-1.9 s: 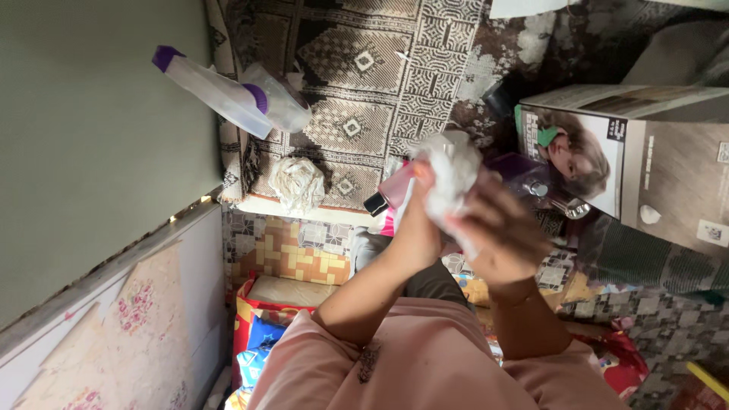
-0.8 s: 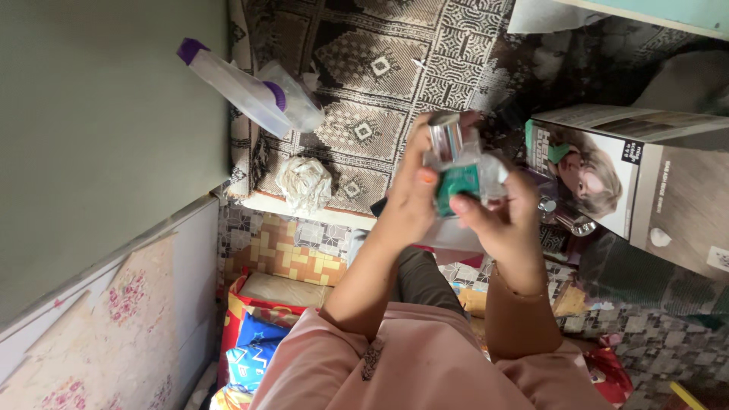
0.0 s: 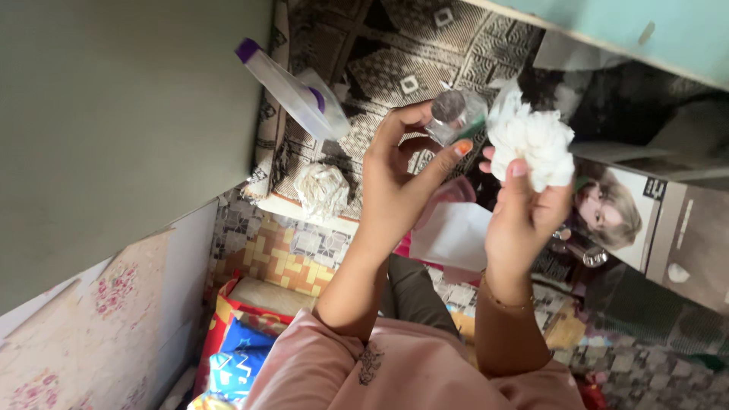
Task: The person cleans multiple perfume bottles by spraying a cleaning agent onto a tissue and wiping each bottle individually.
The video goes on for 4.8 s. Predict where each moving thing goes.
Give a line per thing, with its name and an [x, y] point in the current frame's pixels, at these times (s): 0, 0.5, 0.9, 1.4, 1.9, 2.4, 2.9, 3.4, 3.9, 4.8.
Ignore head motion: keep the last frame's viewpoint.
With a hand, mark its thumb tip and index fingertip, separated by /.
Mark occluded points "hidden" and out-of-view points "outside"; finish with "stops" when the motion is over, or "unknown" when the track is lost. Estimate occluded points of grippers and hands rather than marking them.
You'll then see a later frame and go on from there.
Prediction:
crumpled white tissue: [530, 142] [474, 36] outside outside [471, 175] [473, 228] [474, 255] [690, 282] outside [630, 335]
clear square perfume bottle with green label: [458, 117] [425, 2] outside hidden hidden hidden hidden hidden hidden hidden
pink perfume bottle with black cap: [450, 194] [450, 194] [450, 194] [450, 194] [450, 194] [444, 207] [442, 280] [607, 387] outside [633, 371]
left hand: [461, 146]/[439, 109] [448, 28]/[405, 4] outside outside [418, 243]/[418, 199] [428, 229]/[417, 189] [428, 206]/[460, 197] [561, 329]/[584, 212] outside/[678, 285] [555, 316]/[607, 237]
right hand: [519, 164]/[542, 137] [436, 78]/[470, 26] outside outside [465, 200]/[475, 190] [470, 250]/[480, 225] [483, 280]/[486, 253] [662, 340]/[676, 303] outside [609, 379]/[621, 336]

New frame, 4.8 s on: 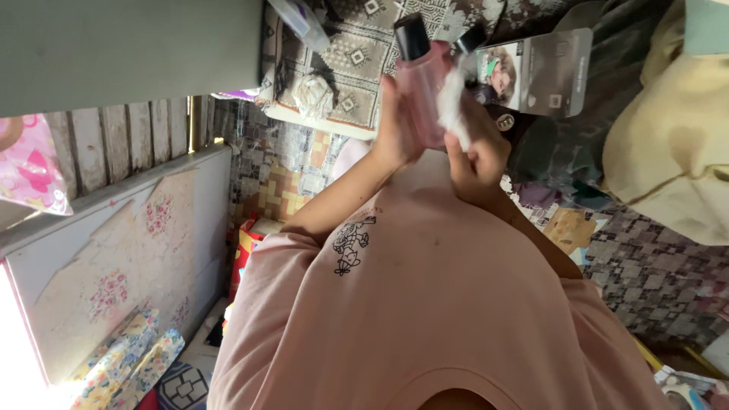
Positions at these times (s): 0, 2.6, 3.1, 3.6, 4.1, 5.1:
crumpled white tissue: [453, 105] [432, 43] [524, 158] [540, 139] [546, 114] [426, 78]
textured glass perfume bottle with metallic cap: [503, 124] [503, 124] [503, 124] [507, 129] [510, 134] [402, 79]
left hand: [403, 82]/[441, 54] [407, 48]/[407, 42] [499, 132]/[511, 111] [499, 133]/[509, 107] [506, 118]/[518, 109] [382, 68]/[398, 65]
right hand: [447, 131]/[450, 106] [421, 49]/[437, 34] [515, 159]/[534, 145] [526, 151]/[553, 134] [521, 155]/[530, 132] [436, 104]/[448, 81]

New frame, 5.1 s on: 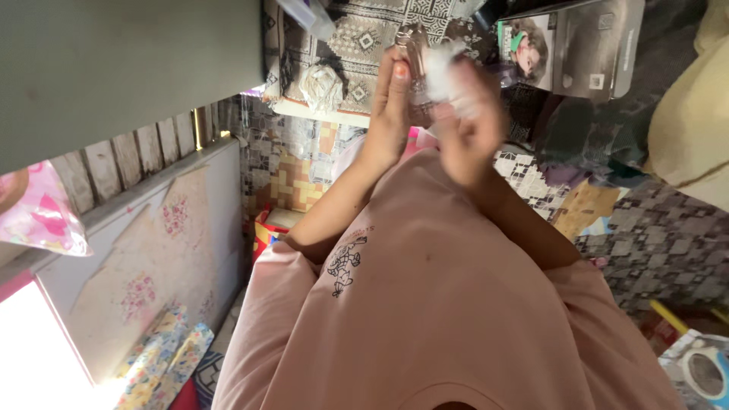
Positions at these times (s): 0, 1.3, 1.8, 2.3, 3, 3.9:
crumpled white tissue: [444, 74] hidden hidden [447, 70] [506, 96] [501, 104]
small dark bottle cap: [486, 15] hidden hidden hidden hidden [505, 81]

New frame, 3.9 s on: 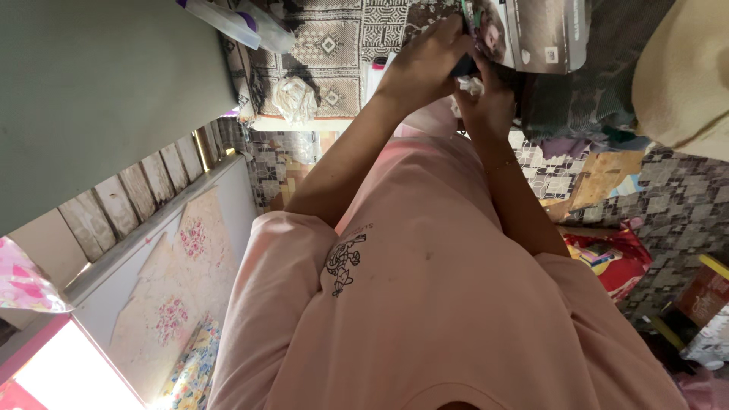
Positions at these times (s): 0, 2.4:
left hand: [452, 80]/[466, 51] [372, 33]/outside

